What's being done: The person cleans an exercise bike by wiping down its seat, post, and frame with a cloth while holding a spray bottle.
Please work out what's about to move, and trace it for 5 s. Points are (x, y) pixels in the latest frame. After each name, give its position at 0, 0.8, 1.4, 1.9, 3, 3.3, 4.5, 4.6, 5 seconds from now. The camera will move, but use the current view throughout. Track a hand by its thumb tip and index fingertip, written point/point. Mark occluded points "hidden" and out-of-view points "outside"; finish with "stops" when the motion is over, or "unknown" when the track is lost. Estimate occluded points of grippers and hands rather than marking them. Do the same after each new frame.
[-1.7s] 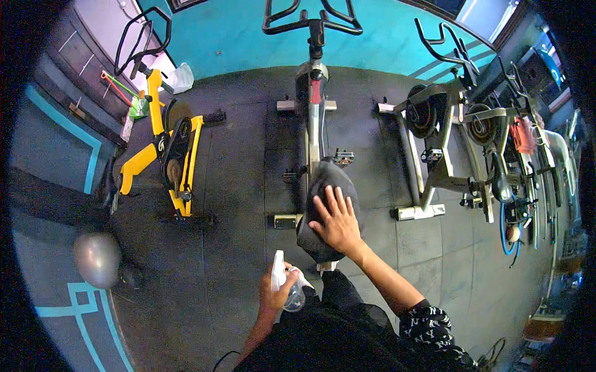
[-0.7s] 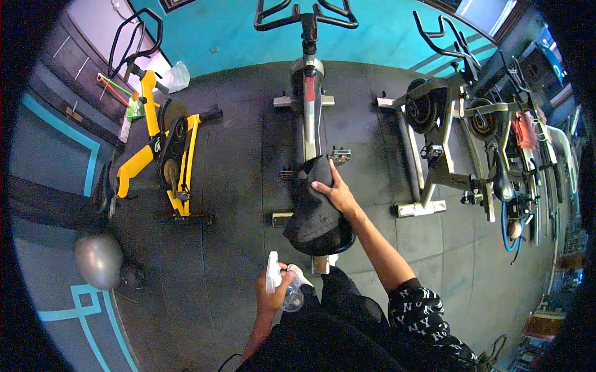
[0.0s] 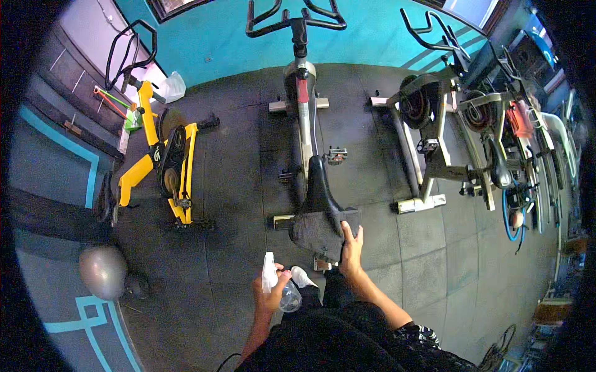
clear spray bottle with white trigger: (282, 288) (270, 285) (266, 292) (270, 292) (275, 285) (270, 287) (272, 297) (276, 297) (272, 300)
dark gray cleaning cloth: (322, 233) (330, 275) (298, 244) (307, 233) (308, 213) (313, 233) (310, 217) (311, 203) (309, 234)
left hand: (286, 272)/(280, 267) (273, 270)/(269, 264) (269, 275)/(264, 270) (272, 277)/(267, 271) (277, 270)/(272, 266) (273, 271)/(267, 267) (277, 282)/(271, 277) (282, 284)/(276, 278) (277, 286)/(272, 281)
right hand: (344, 223)/(356, 222) (335, 274)/(340, 265) (294, 214)/(291, 199) (309, 212)/(311, 192) (309, 205)/(308, 187) (321, 225)/(319, 205) (316, 196)/(315, 177) (316, 178)/(318, 160) (315, 227)/(318, 205)

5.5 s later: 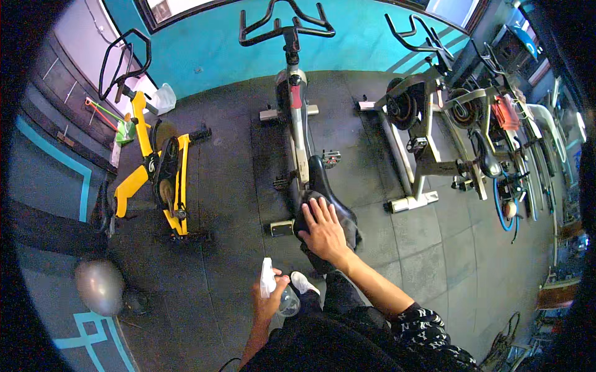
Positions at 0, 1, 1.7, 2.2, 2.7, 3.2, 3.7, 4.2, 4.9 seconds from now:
clear spray bottle with white trigger: (281, 292) (282, 284) (277, 287) (269, 299) (269, 299) (270, 297) (273, 296) (284, 294) (294, 300)
dark gray cleaning cloth: (324, 232) (333, 240) (319, 235) (321, 187) (347, 192) (334, 233) (318, 196) (337, 243) (318, 243)
left hand: (285, 278)/(279, 273) (286, 269)/(279, 264) (280, 273)/(274, 268) (269, 285)/(262, 281) (268, 286)/(260, 282) (269, 282)/(262, 277) (275, 280)/(269, 276) (288, 279)/(281, 275) (300, 286)/(293, 281)
right hand: (302, 228)/(309, 203) (338, 210)/(343, 197) (307, 226)/(309, 200) (308, 157)/(311, 156) (306, 196)/(311, 193) (302, 241)/(293, 226) (317, 162)/(319, 152) (355, 206)/(348, 203) (325, 235)/(329, 214)

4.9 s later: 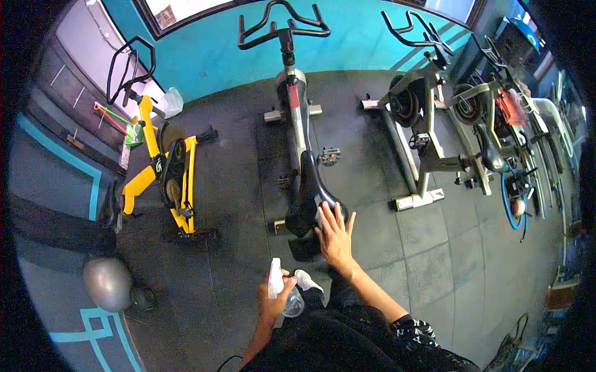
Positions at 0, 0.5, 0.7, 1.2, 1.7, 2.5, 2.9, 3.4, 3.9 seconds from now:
clear spray bottle with white trigger: (287, 293) (343, 271) (370, 254) (373, 227) (356, 215) (345, 198) (340, 193) stops
dark gray cleaning cloth: (312, 237) (356, 247) (395, 247) (401, 240) (391, 215) (369, 185) (372, 187) (374, 191) (364, 184)
left hand: (293, 279)/(287, 274) (355, 265)/(346, 259) (379, 242)/(369, 238) (378, 211)/(370, 211) (356, 202)/(350, 205) (336, 192)/(332, 197) (333, 185)/(328, 193) stops
right hand: (319, 230)/(322, 209) (378, 245)/(380, 242) (402, 241)/(407, 241) (406, 236)/(410, 235) (393, 210)/(397, 210) (373, 184)/(374, 183) (375, 186)/(377, 184) (378, 188)/(379, 186) (371, 181)/(372, 181)

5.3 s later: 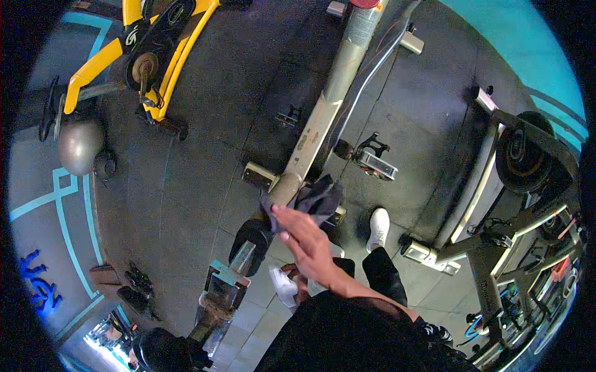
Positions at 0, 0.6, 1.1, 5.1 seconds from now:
dark gray cleaning cloth: (310, 202) (309, 197) (290, 174) (301, 173)
right hand: (284, 230)/(280, 210) (285, 220)/(279, 204) (301, 184)/(294, 173) (307, 192)/(297, 175)

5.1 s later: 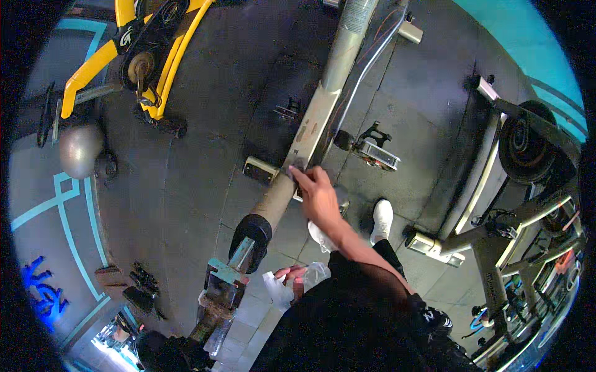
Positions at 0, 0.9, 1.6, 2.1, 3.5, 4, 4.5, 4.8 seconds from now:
clear spray bottle with white trigger: (299, 281) (299, 279) (298, 277) (301, 278) (300, 277) (335, 232) (347, 178) (343, 187)
dark gray cleaning cloth: (299, 167) (296, 164) (291, 172) (305, 191) (312, 177) (355, 224) (376, 218) (370, 232)
left hand: (299, 276)/(286, 267) (291, 274)/(286, 265) (302, 271)/(288, 265) (305, 275)/(291, 267) (306, 273)/(289, 262) (346, 216)/(333, 206) (353, 146)/(338, 146) (346, 157)/(333, 158)
right hand: (306, 186)/(295, 169) (303, 177)/(289, 164) (285, 179)/(276, 173) (278, 215)/(256, 208) (310, 183)/(299, 168) (360, 222)/(354, 210) (378, 232)/(372, 221) (375, 233)/(369, 223)

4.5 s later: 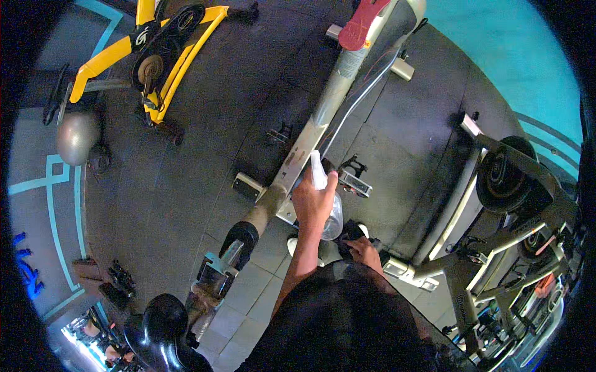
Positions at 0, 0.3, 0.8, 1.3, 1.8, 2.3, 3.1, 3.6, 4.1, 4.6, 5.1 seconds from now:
clear spray bottle with white trigger: (326, 200) (322, 207) (314, 228) (298, 268) (286, 270) (289, 272) hidden hidden hidden hidden hidden
dark gray cleaning cloth: (351, 238) (344, 250) (346, 240) (322, 174) (292, 192) (312, 184) (316, 179) (306, 172) (304, 170) (308, 177) (301, 192)
left hand: (333, 173)/(321, 171) (326, 182)/(316, 181) (318, 206)/(311, 203) (305, 256)/(296, 251) (292, 258)/(284, 253) (295, 264)/(284, 256) unknown
right hand: (352, 251)/(346, 241) (349, 252)/(344, 242) (352, 232)/(352, 217) (322, 127)/(320, 116) (296, 191)/(288, 177) (318, 157)/(309, 141) (321, 149)/(313, 133) (309, 173)/(301, 157) (309, 170)/(300, 153) (313, 167)/(310, 152) (305, 192)/(298, 177)

